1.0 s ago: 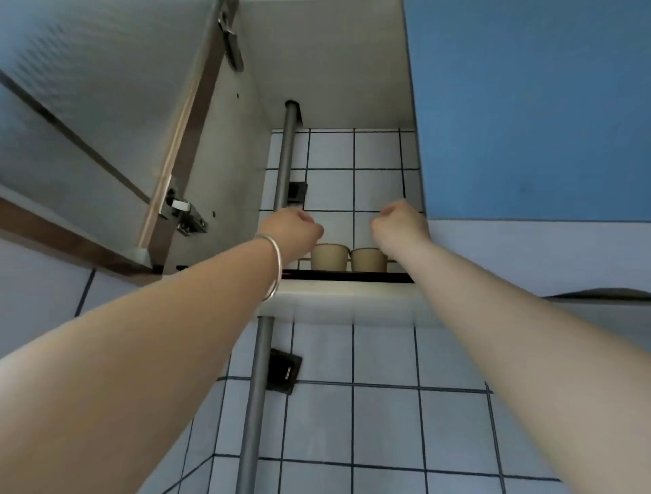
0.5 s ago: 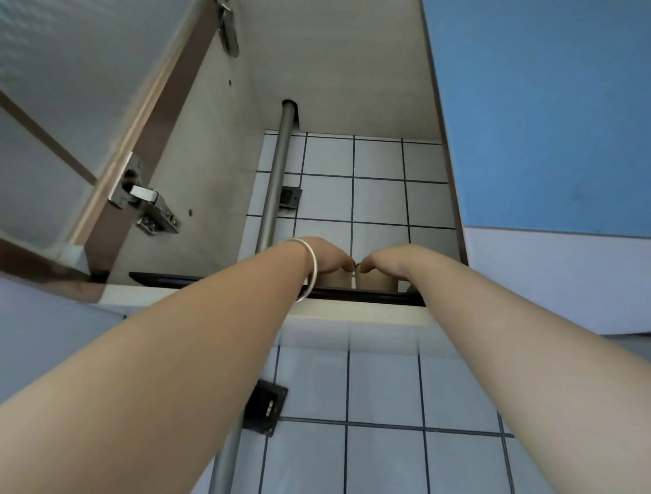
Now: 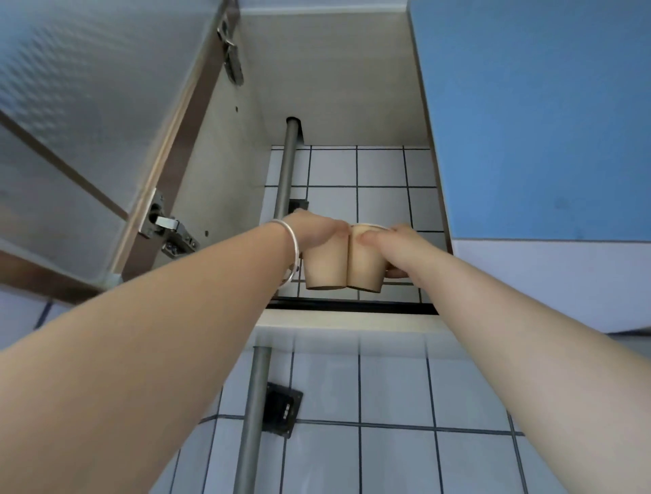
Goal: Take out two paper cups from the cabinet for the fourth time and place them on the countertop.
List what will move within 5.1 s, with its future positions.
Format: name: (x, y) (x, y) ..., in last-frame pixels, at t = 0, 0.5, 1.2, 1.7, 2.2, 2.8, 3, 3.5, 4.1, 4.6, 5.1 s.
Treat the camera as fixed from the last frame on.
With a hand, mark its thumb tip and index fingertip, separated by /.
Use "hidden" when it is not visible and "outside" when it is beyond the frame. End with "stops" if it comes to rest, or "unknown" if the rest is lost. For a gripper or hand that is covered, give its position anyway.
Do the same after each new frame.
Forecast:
brown paper cup: (327, 259) (305, 237) hidden hidden hidden hidden hidden hidden hidden hidden hidden
brown paper cup: (367, 259) (375, 243) hidden hidden hidden hidden hidden hidden hidden hidden hidden
left hand: (358, 225)/(325, 231) (336, 187)/(290, 182) unknown
right hand: (355, 234)/(378, 234) (363, 211)/(398, 202) unknown

